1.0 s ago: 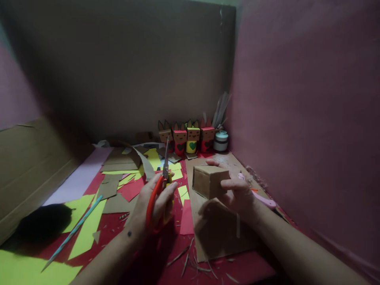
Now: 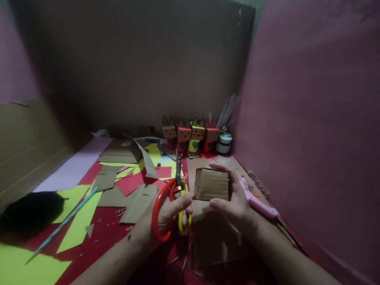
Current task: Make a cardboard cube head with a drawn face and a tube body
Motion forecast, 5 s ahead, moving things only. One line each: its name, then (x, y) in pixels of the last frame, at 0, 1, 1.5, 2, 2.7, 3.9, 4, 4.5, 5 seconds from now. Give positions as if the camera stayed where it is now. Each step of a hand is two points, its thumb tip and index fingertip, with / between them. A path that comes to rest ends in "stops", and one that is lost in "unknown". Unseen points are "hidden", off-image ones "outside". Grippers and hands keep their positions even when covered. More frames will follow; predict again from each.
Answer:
scissors with red and yellow handles: (176, 192) (177, 188) (181, 190) (188, 200) (186, 199) (183, 198) stops
small cardboard cube: (212, 184) (205, 195) (222, 175) (221, 171) (217, 173) (216, 174) (216, 175) (215, 177) (215, 177)
left hand: (194, 192)/(194, 198) (195, 211)/(189, 177) (178, 195)/(185, 182) (180, 205)/(188, 181) (178, 206)/(189, 187) (172, 202)/(181, 185) (172, 202)/(181, 185) (170, 206)/(183, 188) (174, 204)/(181, 193)
right hand: (209, 202)/(215, 166) (213, 189)/(198, 181) (230, 180)/(223, 156) (230, 184)/(225, 154) (225, 186)/(222, 157) (222, 179)/(220, 160) (220, 180)/(219, 161) (217, 182)/(218, 162) (222, 177)/(218, 162)

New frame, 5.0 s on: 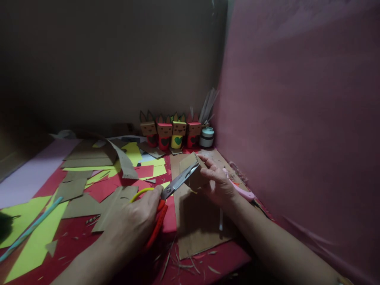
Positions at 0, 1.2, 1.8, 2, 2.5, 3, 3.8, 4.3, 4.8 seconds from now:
scissors with red and yellow handles: (163, 197) (164, 199) (167, 200) (167, 202) (167, 202) (166, 207) (167, 207) (164, 209) (163, 209)
left hand: (154, 204)/(162, 191) (152, 204)/(157, 204) (154, 209)/(163, 197) (160, 214)/(165, 205) (154, 212)/(165, 195) (153, 219)/(162, 199) (153, 222)/(161, 203) (148, 225)/(156, 195) (150, 223)/(156, 194)
right hand: (201, 170)/(198, 157) (200, 170)/(200, 157) (200, 171)/(202, 155) (200, 172)/(204, 154) (197, 178)/(200, 157) (194, 180)/(197, 159) (192, 178)/(202, 157) (191, 182)/(201, 158) (189, 186)/(199, 161)

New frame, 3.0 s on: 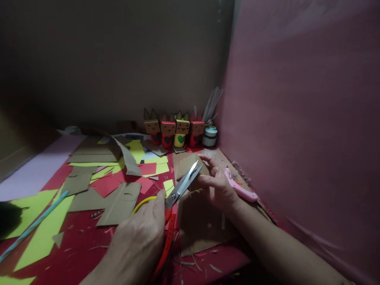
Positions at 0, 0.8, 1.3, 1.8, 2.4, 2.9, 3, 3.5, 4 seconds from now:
left hand: (156, 215)/(165, 196) (156, 218)/(163, 200) (151, 221)/(159, 192) (152, 219)/(159, 191) (159, 224)/(164, 196) (158, 224)/(165, 200) (159, 226)/(167, 205) (157, 217)/(164, 193) (165, 224)/(169, 198)
right hand: (198, 178)/(201, 157) (195, 176)/(206, 156) (194, 179)/(205, 156) (192, 184)/(202, 159) stops

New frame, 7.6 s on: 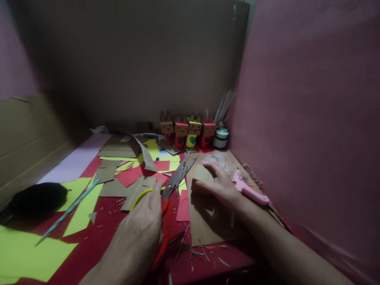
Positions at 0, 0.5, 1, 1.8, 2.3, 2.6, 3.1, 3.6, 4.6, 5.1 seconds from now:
scissors with red and yellow handles: (166, 196) (161, 205) (158, 227) (116, 220) (141, 203) (147, 178) (163, 167) (165, 170) (170, 175) (166, 176)
small cardboard cube: (202, 179) (203, 185) (203, 185) (203, 185) (202, 183) (191, 176) (195, 175) (193, 182) (190, 186) (189, 186)
left hand: (152, 212)/(160, 181) (140, 212)/(152, 184) (128, 232)/(146, 200) (84, 244)/(106, 203) (134, 215)/(141, 196) (160, 183)/(159, 187) (184, 184)/(177, 171) (186, 186)/(177, 176) (191, 195)/(174, 168) (182, 185)/(177, 186)
right hand: (197, 182)/(201, 167) (192, 185)/(203, 170) (187, 199)/(197, 208) (183, 229)/(171, 232) (202, 191)/(200, 171) (198, 190)/(193, 163) (200, 193)/(196, 164) (199, 188)/(193, 168) (196, 192)/(195, 162) (202, 196)/(194, 164)

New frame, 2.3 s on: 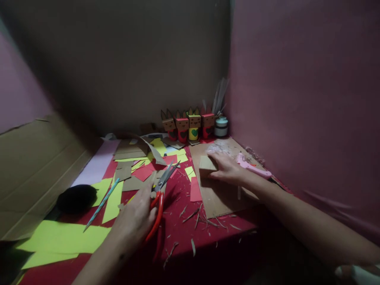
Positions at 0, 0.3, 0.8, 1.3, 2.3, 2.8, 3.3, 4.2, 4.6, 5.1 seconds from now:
scissors with red and yellow handles: (158, 190) (160, 168) (172, 156) (174, 159) (179, 162) (176, 163) (179, 173) (172, 164) stops
small cardboard cube: (208, 167) (197, 160) (200, 159) (200, 166) (197, 169) (197, 169) (199, 164) (198, 170) (196, 172) (197, 166)
left hand: (154, 199)/(157, 185) (172, 170)/(171, 175) (192, 168)/(184, 159) (194, 169)/(185, 163) (199, 176)/(181, 157) (190, 168)/(186, 171) (184, 163)/(190, 181) (188, 169)/(182, 166) (182, 166)/(179, 175) (184, 167)/(181, 174)
right hand: (209, 174)/(204, 157) (205, 171)/(197, 150) (207, 173)/(200, 151) (205, 169)/(197, 154) (203, 173)/(199, 148) (208, 174)/(198, 150) (207, 171)/(199, 153) (207, 171)/(194, 172) (211, 170)/(193, 173) (202, 175)/(194, 156)

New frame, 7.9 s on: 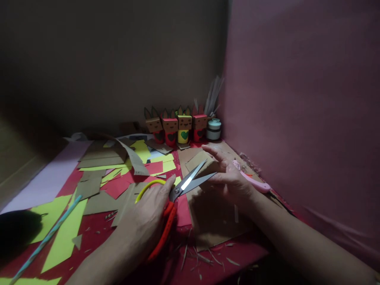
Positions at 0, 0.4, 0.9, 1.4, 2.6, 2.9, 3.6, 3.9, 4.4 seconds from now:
small cardboard cube: (202, 167) (202, 169) (204, 172) (203, 171) (201, 176) stops
left hand: (163, 203)/(174, 177) (164, 205)/(176, 180) (163, 203)/(174, 182) (163, 205)/(171, 190) (161, 206)/(169, 199) (162, 209)/(173, 200) (163, 202)/(171, 194) (164, 206)/(174, 190) (163, 208)/(170, 199)
right hand: (207, 181)/(204, 148) (209, 177)/(205, 150) (213, 162)/(205, 150) (212, 162)/(205, 150) (207, 168)/(200, 153) (208, 167)/(201, 153) (211, 162)/(202, 152) (211, 163)/(203, 151) (210, 165)/(203, 152)

